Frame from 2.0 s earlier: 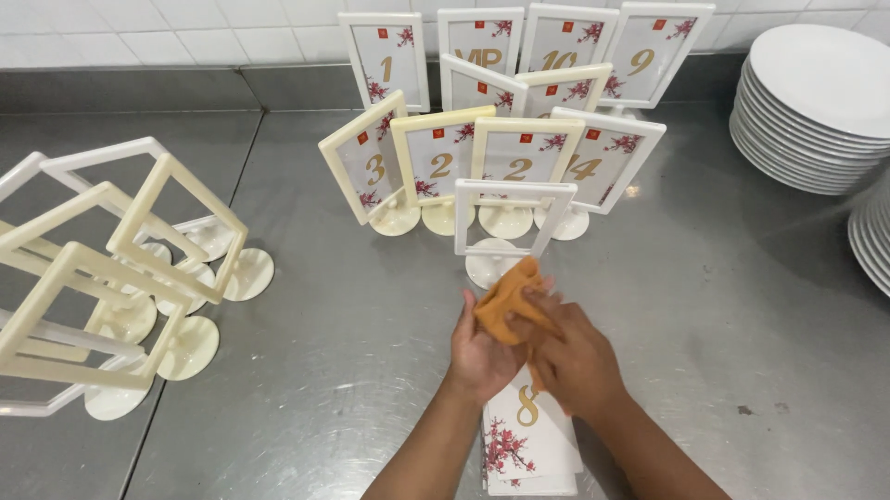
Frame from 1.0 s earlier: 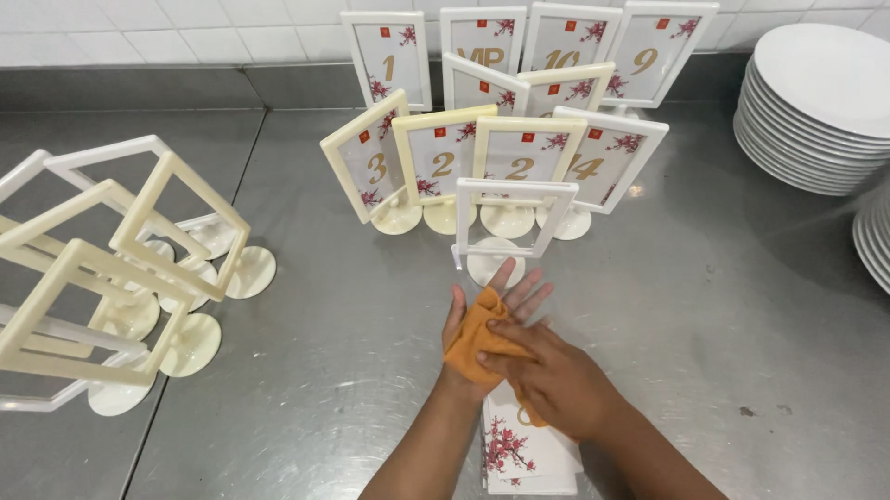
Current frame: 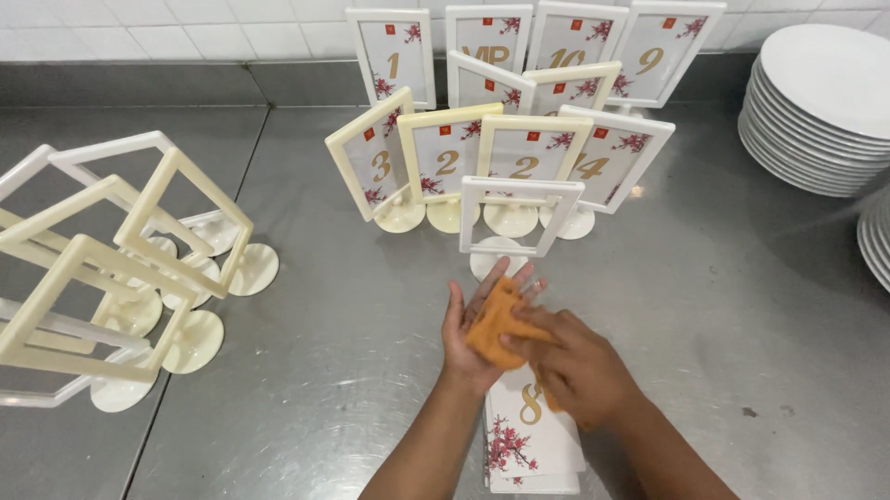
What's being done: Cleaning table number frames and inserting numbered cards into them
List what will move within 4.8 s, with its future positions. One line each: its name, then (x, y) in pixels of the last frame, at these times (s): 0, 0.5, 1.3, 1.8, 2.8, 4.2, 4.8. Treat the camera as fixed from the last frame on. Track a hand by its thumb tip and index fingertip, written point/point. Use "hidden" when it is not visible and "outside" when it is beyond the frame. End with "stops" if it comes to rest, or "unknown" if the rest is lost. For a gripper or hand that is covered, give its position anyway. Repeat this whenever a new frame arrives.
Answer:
orange cleaning cloth: (506, 328) (518, 318) (507, 319) (521, 305) (516, 319) (616, 322) (599, 296)
left hand: (452, 282)/(507, 260) (457, 282)/(513, 262) (476, 289)/(545, 281) (505, 298)/(554, 294) (466, 282)/(528, 270) (467, 286)/(484, 254) (438, 287)/(502, 257)
right hand: (542, 353)/(508, 338) (550, 348)/(520, 327) (537, 347)/(512, 330) (547, 338)/(519, 320) (551, 345)/(517, 328) (527, 358)/(538, 359) (588, 319)/(591, 288)

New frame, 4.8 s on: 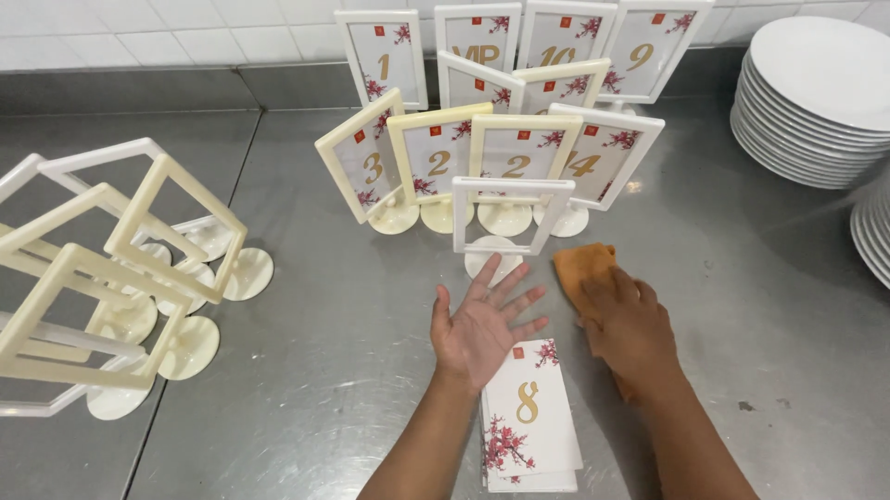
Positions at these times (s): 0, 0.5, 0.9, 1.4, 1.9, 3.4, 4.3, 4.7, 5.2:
orange cleaning cloth: (595, 292) (506, 305) (559, 289) (569, 283) (547, 291) (493, 340) (489, 334) (540, 292) (543, 286)
clear plastic sheet: (487, 314) (503, 318) (516, 316) (526, 318) (511, 319) (477, 313) (487, 312) (504, 320) (508, 316)
left hand: (434, 286)/(497, 255) (469, 289)/(514, 264) (468, 289)/(527, 264) (500, 296)/(540, 274) (474, 285)/(528, 262) (428, 284)/(474, 251) (436, 286)/(498, 254) (450, 291)/(522, 263) (459, 288)/(526, 267)
right hand: (585, 315)/(588, 284) (536, 344)/(498, 317) (578, 315)/(553, 280) (590, 313)/(568, 275) (572, 323)/(545, 290) (529, 362)/(492, 348) (536, 352)/(497, 336) (569, 324)/(540, 291) (571, 319)/(541, 290)

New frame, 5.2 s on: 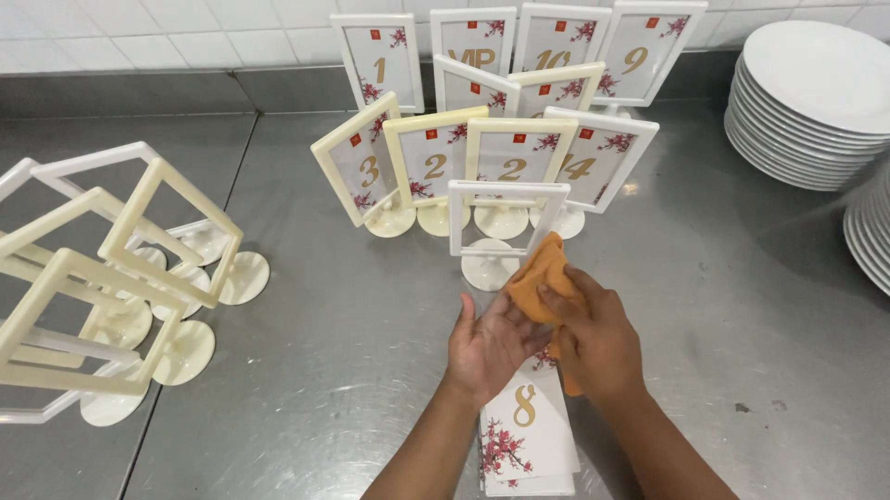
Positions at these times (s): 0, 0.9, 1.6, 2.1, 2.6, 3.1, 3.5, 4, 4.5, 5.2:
orange cleaning cloth: (541, 289) (513, 309) (540, 288) (573, 296) (587, 303) stops
clear plastic sheet: (506, 319) (502, 323) (506, 319) (534, 306) (600, 285) (641, 281) (663, 257) (653, 233) (644, 247) (606, 267)
white frame stand without a card: (502, 224) (502, 224) (502, 224) (502, 224) (502, 224) (493, 229) (441, 259) (458, 270) (466, 268) (487, 274)
left hand: (458, 292)/(524, 270) (466, 288)/(513, 265) (481, 295)/(508, 264) (501, 302)/(517, 283) (457, 280)/(459, 272) (441, 252)/(440, 236) (379, 275)/(386, 260) (392, 280)/(402, 268) (395, 280)/(405, 269) (420, 285)/(427, 274)
right hand: (570, 322)/(540, 293) (545, 337)/(512, 314) (568, 328)/(545, 294) (568, 296)/(568, 288) (608, 295)/(603, 290) (609, 281)/(618, 270) (624, 277)/(632, 273) (616, 250)/(629, 247) (607, 250)/(619, 245) (579, 261)/(587, 260)

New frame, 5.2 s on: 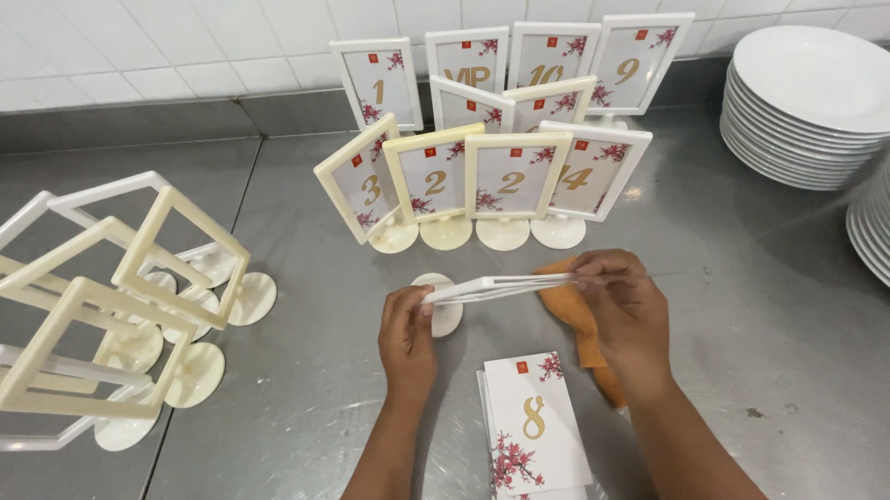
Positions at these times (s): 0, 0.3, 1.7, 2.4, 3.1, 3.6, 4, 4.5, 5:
orange cleaning cloth: (581, 324) (581, 324) (581, 324) (581, 324) (581, 324) (581, 324) (581, 324) (581, 324) (584, 306)
clear plastic sheet: (605, 279) (572, 273) (512, 284) (502, 266) (478, 224) stops
white frame stand without a card: (487, 290) (485, 288) (500, 289) (503, 271) (478, 229) stops
number 8 card: (534, 419) (534, 419) (534, 419) (534, 419) (534, 419) (532, 416) (535, 398) (519, 368) (511, 342)
left hand: (422, 302)/(429, 291) (418, 299)/(424, 287) (441, 302)/(446, 290) (456, 301)/(451, 278) (476, 315)/(446, 272) (497, 372)/(491, 365) (500, 350)/(492, 347) (489, 339)/(549, 339) (467, 309)/(531, 301)
right hand: (578, 274)/(585, 273) (589, 275)/(579, 272) (585, 270)/(570, 263) (531, 282)/(533, 276) (512, 255)/(530, 227) (544, 377)/(548, 355) (546, 344)/(543, 338) (562, 319)/(562, 318) (595, 341)/(575, 292)

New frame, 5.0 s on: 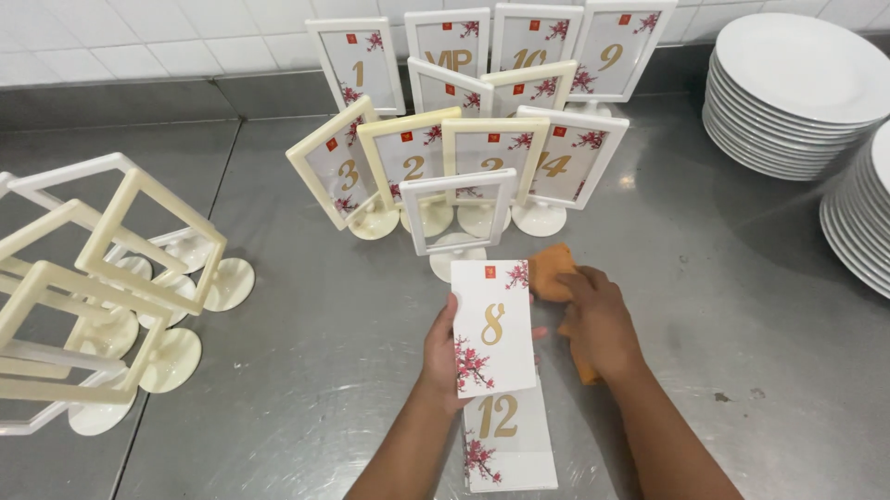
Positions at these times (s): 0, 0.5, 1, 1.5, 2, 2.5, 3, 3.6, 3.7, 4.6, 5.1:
orange cleaning cloth: (559, 289) (484, 304) (470, 318) (447, 343) (446, 348) (444, 358) (438, 369) (474, 325) (499, 304) (481, 315) (472, 326)
number 8 card: (494, 326) (506, 332) (502, 328) (480, 316) (473, 315) (466, 313) (462, 312) (468, 320) (480, 325) (503, 333) (486, 326)
left hand: (451, 294)/(515, 287) (456, 311)/(512, 306) (458, 313)/(512, 294) (432, 305)/(492, 292) (427, 303)/(483, 290) (421, 306)/(479, 283) (418, 304)/(473, 280) (425, 305)/(489, 287) (436, 307)/(495, 284) (468, 314)/(518, 300) (436, 302)/(495, 285)
right hand: (579, 327)/(561, 279) (501, 347)/(485, 319) (509, 350)/(479, 332) (493, 370)/(461, 356) (496, 373)/(462, 360) (495, 378)/(459, 368) (495, 382)/(455, 380) (515, 359)/(480, 340) (534, 340)/(507, 313) (513, 350)/(485, 330) (506, 358)/(475, 340)

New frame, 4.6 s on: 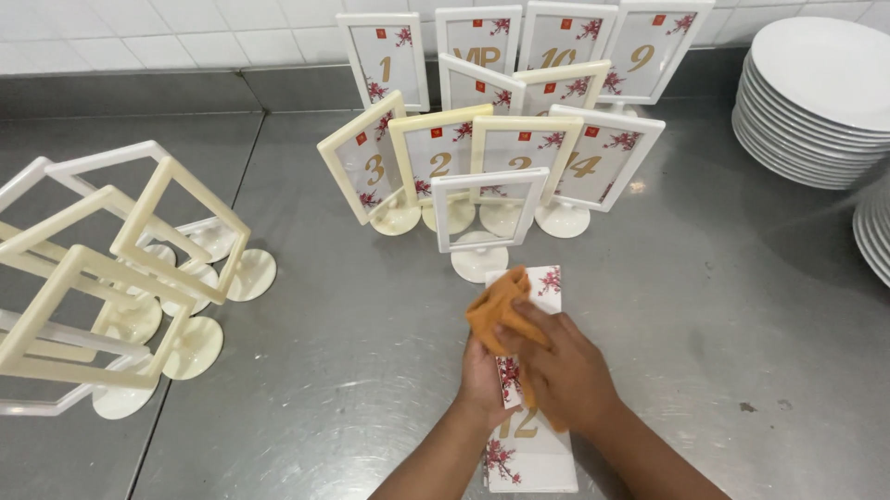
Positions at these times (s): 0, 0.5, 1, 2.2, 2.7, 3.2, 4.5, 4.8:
orange cleaning cloth: (505, 314) (494, 325) (501, 318) (601, 325) (581, 309) (542, 297) (504, 333) (531, 304)
number 8 card: (523, 333) (506, 325) (476, 309) (496, 307) (499, 307) (518, 320) (512, 315) (502, 312)
left hand: (487, 313)/(537, 301) (455, 300)/(514, 285) (442, 296)/(488, 281) (447, 304)/(526, 287) (453, 298)/(506, 276) (488, 314)/(527, 298) (469, 304)/(520, 289) (464, 300)/(522, 279)
right hand: (531, 350)/(504, 330) (524, 359)/(494, 339) (532, 355)/(501, 337) (488, 395)/(498, 354) (592, 312)/(579, 281) (562, 335)/(535, 302) (535, 357)/(502, 338) (554, 340)/(522, 309)

